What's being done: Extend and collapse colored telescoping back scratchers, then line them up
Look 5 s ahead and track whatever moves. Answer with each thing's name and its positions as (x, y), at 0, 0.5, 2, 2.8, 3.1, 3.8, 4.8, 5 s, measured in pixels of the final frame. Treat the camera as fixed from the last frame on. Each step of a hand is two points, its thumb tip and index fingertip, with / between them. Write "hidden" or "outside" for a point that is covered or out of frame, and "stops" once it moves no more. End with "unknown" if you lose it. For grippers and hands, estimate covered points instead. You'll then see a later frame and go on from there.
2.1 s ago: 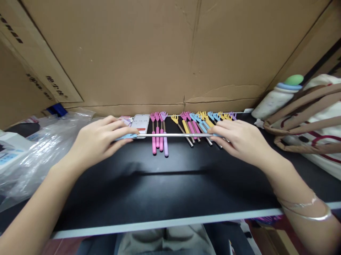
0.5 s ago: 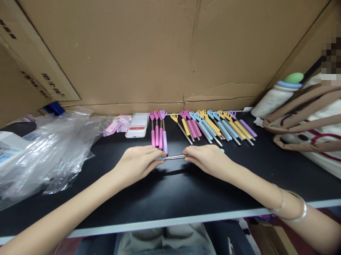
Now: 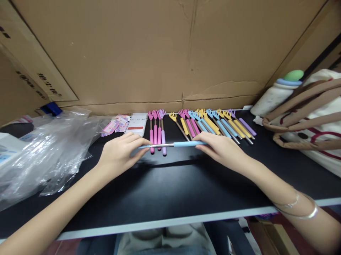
blue telescoping back scratcher: (172, 145) (169, 148) (170, 146) (172, 152) (174, 157) (172, 159) stops
left hand: (147, 148)/(149, 146) (147, 152)/(146, 152) (146, 146)/(146, 140) (147, 149)/(146, 150) (147, 156)/(146, 155) (145, 153)/(145, 154) (144, 151)/(141, 155) (144, 151)/(141, 155)
right hand: (196, 146)/(195, 144) (196, 147)/(193, 145) (192, 150)/(191, 148) (192, 152)/(192, 151) (195, 157)/(198, 154) (202, 161)/(205, 158) (204, 161)/(208, 160) (204, 162)/(208, 160)

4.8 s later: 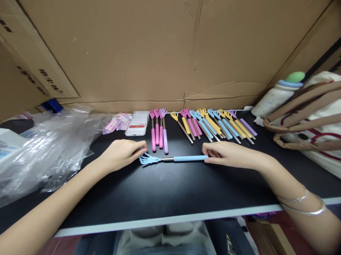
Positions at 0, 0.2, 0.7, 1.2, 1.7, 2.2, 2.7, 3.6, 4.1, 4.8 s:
blue telescoping back scratcher: (174, 159) (174, 159) (174, 159) (174, 159) (174, 159) (175, 159) (174, 159) (178, 161) (174, 159) (176, 142)
left hand: (146, 150)/(143, 153) (146, 150)/(143, 153) (146, 150)/(142, 153) (146, 150)/(142, 153) (146, 150)/(142, 153) (146, 149)/(142, 153) (152, 154)/(150, 153) (163, 161)/(162, 159) (165, 158)/(159, 157) (150, 143)/(141, 144)
right hand: (205, 161)/(210, 159) (206, 161)/(210, 159) (206, 161)/(211, 159) (206, 160)/(211, 158) (206, 160)/(211, 158) (206, 160)/(212, 159) (203, 158)/(206, 155) (179, 163)/(175, 157) (172, 160)/(176, 158) (192, 142)/(197, 142)

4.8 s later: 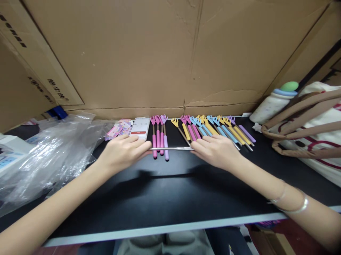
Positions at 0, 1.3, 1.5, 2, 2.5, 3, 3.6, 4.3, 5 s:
blue telescoping back scratcher: (176, 149) (177, 140) (177, 140) (172, 141) (166, 136) (173, 141) (176, 154) (171, 155) (175, 161)
right hand: (192, 149)/(197, 149) (262, 142)/(260, 138) (266, 147)/(262, 140) (285, 142)/(283, 140) (276, 128)/(277, 131) (229, 133)/(228, 138) (213, 145)/(212, 152) (199, 154)/(197, 154) (179, 162)/(180, 156)

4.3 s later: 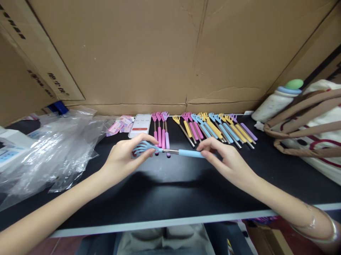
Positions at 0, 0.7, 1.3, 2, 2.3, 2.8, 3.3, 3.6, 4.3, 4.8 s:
blue telescoping back scratcher: (173, 152) (177, 157) (177, 142) (178, 138) (178, 150) (181, 166) (182, 141) (184, 138) (182, 148) (184, 156)
left hand: (154, 149)/(154, 144) (158, 157)/(152, 153) (91, 145)/(86, 142) (100, 143)/(98, 140) (143, 152)/(138, 152) (167, 166)/(160, 167) (113, 147)/(108, 145) (95, 145)/(89, 144) (126, 153)/(123, 152) (153, 157)/(145, 160)
right hand: (201, 150)/(199, 151) (181, 158)/(182, 153) (255, 139)/(254, 135) (243, 137)/(241, 133) (203, 150)/(202, 148) (181, 166)/(177, 163) (243, 142)/(240, 140) (268, 138)/(266, 134) (226, 148)/(224, 147) (201, 154)/(202, 156)

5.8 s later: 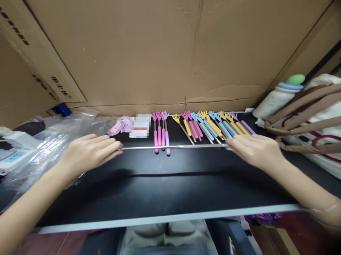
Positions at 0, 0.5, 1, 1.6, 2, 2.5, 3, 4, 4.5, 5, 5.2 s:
blue telescoping back scratcher: (180, 147) (183, 141) (185, 141) (187, 145) (185, 153) (182, 152) (185, 141) (177, 138) (183, 153) stops
left hand: (120, 150)/(114, 149) (96, 144)/(88, 145) (92, 144)/(89, 141) (147, 149)/(141, 150) (160, 155)/(152, 155) (158, 154)/(149, 153) (111, 146)/(102, 145) unknown
right hand: (227, 145)/(231, 143) (262, 139)/(265, 136) (268, 143)/(269, 138) (206, 145)/(214, 146) (191, 152)/(198, 154) (191, 152)/(194, 151) (252, 138)/(254, 136) (243, 140)/(242, 136) (192, 156)/(188, 151) (190, 154)/(188, 150) (187, 154)/(186, 151)

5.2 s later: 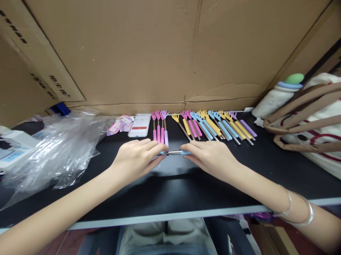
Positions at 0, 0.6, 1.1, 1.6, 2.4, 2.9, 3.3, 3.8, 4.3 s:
blue telescoping back scratcher: (180, 152) (177, 145) (181, 143) (182, 142) (184, 143) (184, 142) (178, 148) (169, 133) (173, 134)
left hand: (163, 155)/(163, 150) (141, 147)/(139, 146) (109, 147)/(105, 144) (100, 149)/(95, 148) (97, 152)/(97, 149) (90, 152)/(91, 149) (80, 155)/(75, 150) (71, 133)/(67, 130) (68, 133)/(63, 129)
right hand: (187, 153)/(185, 150) (199, 147)/(201, 146) (242, 140)/(245, 139) (258, 138)/(259, 136) (267, 139)/(265, 136) (268, 141)/(264, 136) (276, 144)/(276, 137) (286, 126)/(283, 128) (287, 123)/(290, 128)

